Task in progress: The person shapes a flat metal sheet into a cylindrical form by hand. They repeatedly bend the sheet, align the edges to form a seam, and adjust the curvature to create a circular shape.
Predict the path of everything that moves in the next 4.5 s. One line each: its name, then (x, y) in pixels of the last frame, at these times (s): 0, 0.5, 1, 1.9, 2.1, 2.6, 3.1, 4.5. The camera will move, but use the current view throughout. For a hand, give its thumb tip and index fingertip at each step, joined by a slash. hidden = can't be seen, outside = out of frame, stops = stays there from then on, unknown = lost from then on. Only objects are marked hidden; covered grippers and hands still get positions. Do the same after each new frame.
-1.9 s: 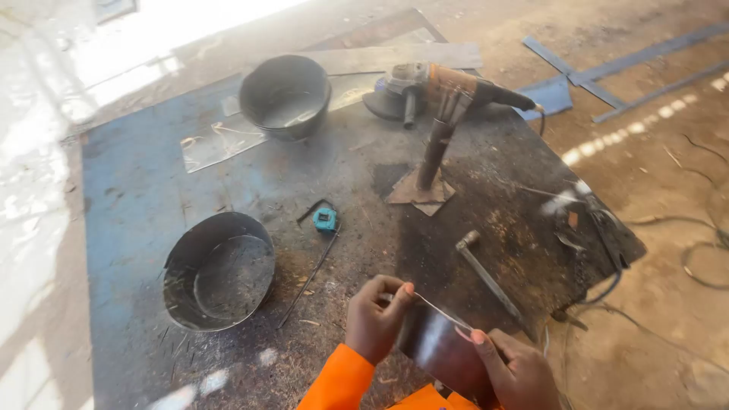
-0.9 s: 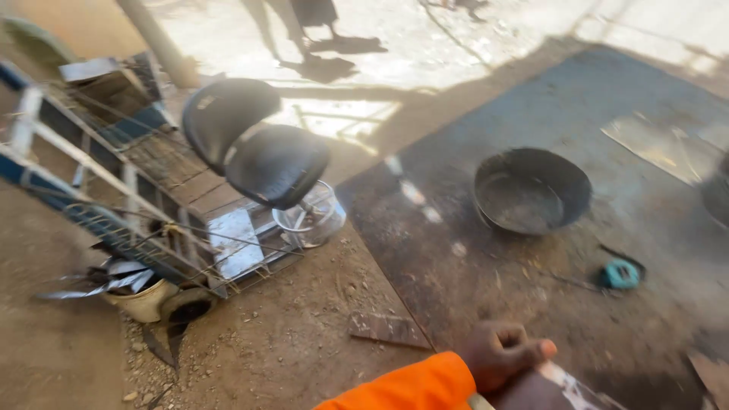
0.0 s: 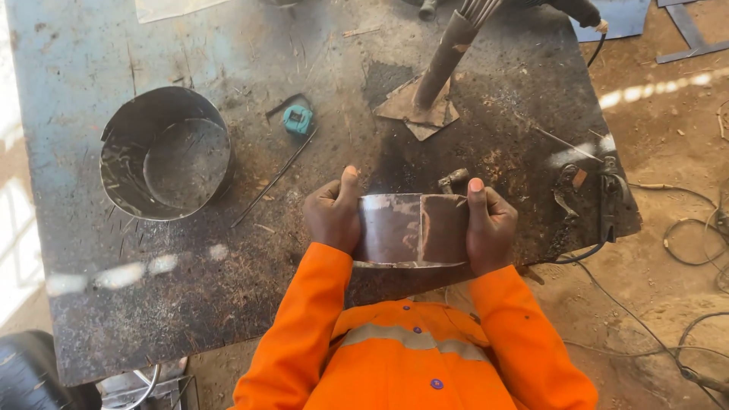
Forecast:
curved sheet metal ring: (412, 230) (408, 226) (414, 205) (426, 203) (428, 208) (437, 220) (440, 230) (429, 206)
left hand: (350, 170)/(344, 213) (345, 164)/(343, 209) (350, 143)/(355, 177) (370, 152)/(371, 173) (355, 154)/(364, 165) (378, 198)/(377, 190) (381, 205)/(380, 205) (346, 197)/(354, 253)
right hand: (480, 184)/(471, 215) (477, 172)/(466, 201) (472, 144)/(465, 172) (491, 151)/(485, 171) (494, 158)/(489, 178) (495, 168)/(498, 190) (539, 162)/(534, 167) (385, 249)/(392, 267)

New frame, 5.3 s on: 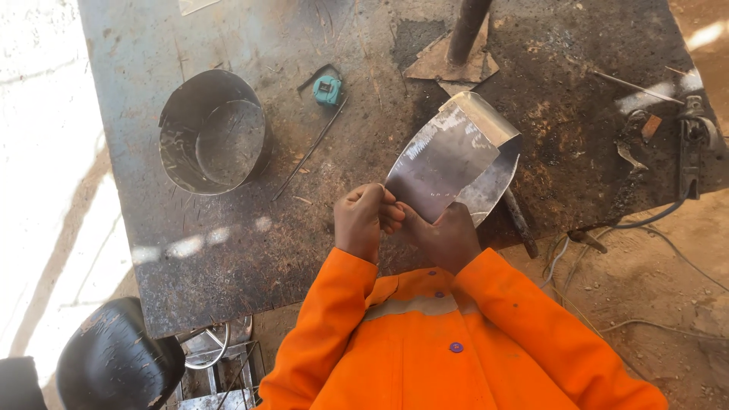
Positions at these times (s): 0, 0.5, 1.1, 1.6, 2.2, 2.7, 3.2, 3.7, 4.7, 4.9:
curved sheet metal ring: (453, 163) (449, 171) (463, 160) (465, 161) (463, 159) (446, 167) (470, 157) (441, 170) (434, 208) (432, 204)
left hand: (383, 196)/(395, 201) (316, 146)/(328, 162) (379, 197)/(402, 223) (388, 199)/(400, 213) (386, 201)/(397, 214) (255, 155)/(275, 173) unknown
right hand: (394, 210)/(429, 226) (391, 210)/(419, 229) (424, 200)/(446, 213) (417, 184)/(451, 200) (406, 190)/(438, 203) (409, 204)/(430, 225) (434, 179)/(469, 213) (380, 217)/(415, 237) (428, 154)/(430, 145) (443, 145)/(447, 142)

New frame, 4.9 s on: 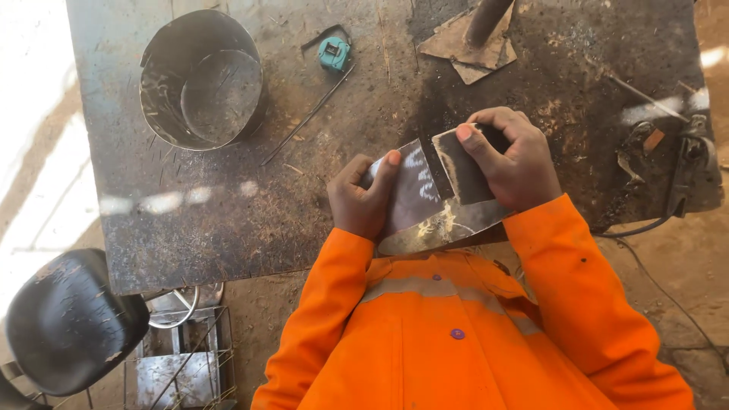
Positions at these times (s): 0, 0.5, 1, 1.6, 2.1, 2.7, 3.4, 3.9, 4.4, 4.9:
curved sheet metal ring: (439, 191) (445, 189) (450, 183) (454, 178) (460, 174) (454, 234) (449, 253) (404, 164) (405, 164) (397, 165)
left hand: (395, 153)/(383, 177) (416, 145)/(399, 169) (424, 129)/(406, 155) (436, 119)/(410, 151) (444, 113)/(412, 144) (447, 258)/(417, 259) (392, 252)/(385, 236) (364, 213)/(339, 195) (392, 241)/(390, 230) (436, 249)/(417, 213)
right hand: (460, 129)/(464, 128) (471, 123)/(475, 131) (484, 113)/(485, 123) (495, 107)/(494, 115) (504, 105)/(501, 114) (509, 269)/(508, 262) (525, 263)/(542, 244) (471, 188)/(482, 155) (460, 208)/(460, 205) (447, 214)/(453, 209)

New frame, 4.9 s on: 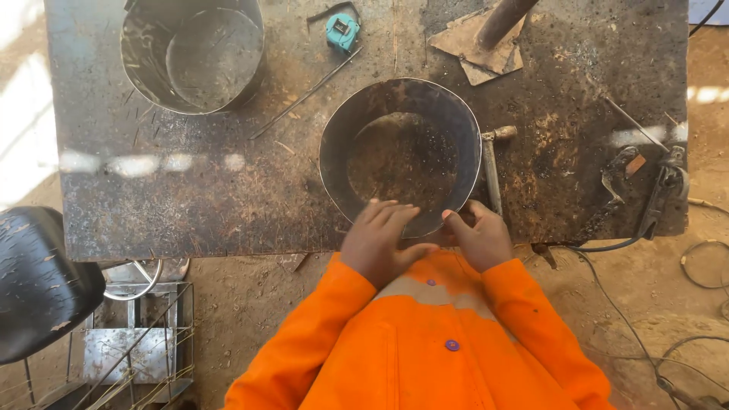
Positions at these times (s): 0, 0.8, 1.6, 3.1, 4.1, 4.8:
curved sheet metal ring: (400, 157) (409, 90) (370, 132) (418, 261) (417, 274) (416, 242)
left hand: (432, 247)/(415, 209) (386, 162)/(394, 152) (326, 143)/(305, 134) (393, 211)/(366, 251) (389, 214)/(360, 262) (402, 198)/(357, 230)
right hand: (443, 213)/(448, 209) (417, 143)/(403, 142) (397, 189)/(412, 194) (458, 219)/(475, 262) (444, 231)/(459, 268) (460, 221)/(462, 241)

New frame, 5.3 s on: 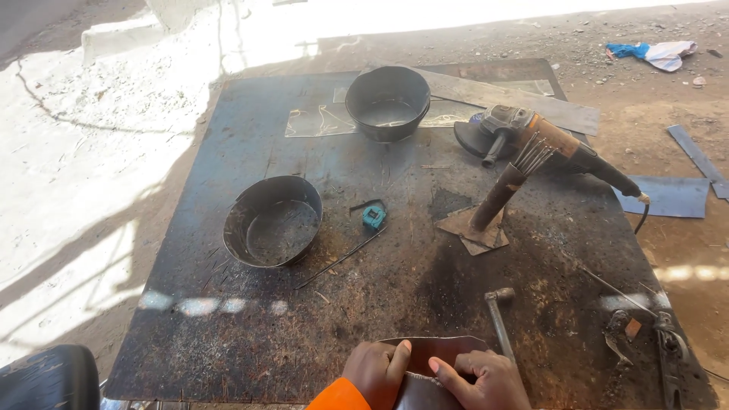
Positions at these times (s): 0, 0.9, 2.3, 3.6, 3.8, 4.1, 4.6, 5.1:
curved sheet metal ring: (431, 376) (433, 382) (484, 311) (462, 332) (449, 305) (439, 305) (422, 302) (424, 294)
left hand: (407, 343)/(385, 375) (422, 345)/(403, 379) (398, 320)/(409, 299) (418, 314)/(364, 264) (418, 295)/(379, 249) (400, 288)/(398, 266) (394, 269)/(391, 270) (397, 258)/(395, 256)
right hand: (435, 362)/(471, 386) (439, 364)/(470, 394) (557, 329)/(540, 339) (543, 352)/(544, 313) (504, 363)/(511, 313) (482, 358)/(487, 319) (459, 314)/(473, 342) (465, 310)/(466, 327)

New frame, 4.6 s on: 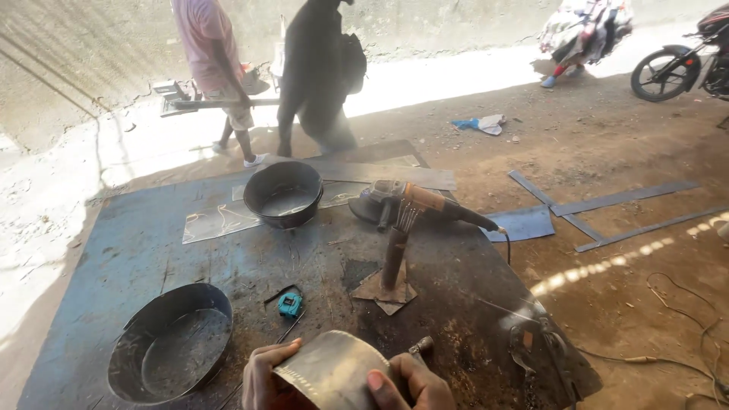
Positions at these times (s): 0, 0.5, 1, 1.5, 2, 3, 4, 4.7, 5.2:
curved sheet metal ring: (333, 374) (334, 364) (343, 380) (347, 381) (350, 388) (401, 337) (377, 321) (383, 361) outside
left hand: (299, 349)/(296, 350) (299, 337)/(298, 336) (304, 344)/(291, 324) (289, 332)/(293, 336) (325, 319)/(310, 326) (319, 364)/(334, 336) (304, 368)/(297, 323) (282, 358)/(297, 394) (377, 383)/outside
right hand: (370, 373)/(389, 396) (374, 367)/(381, 384) (402, 367)/(408, 394) (407, 373)/(403, 397) (416, 374)/(408, 402) (498, 324)/(440, 305) (469, 371)/(432, 318) (461, 409)/(458, 373) (379, 350)/(395, 380)

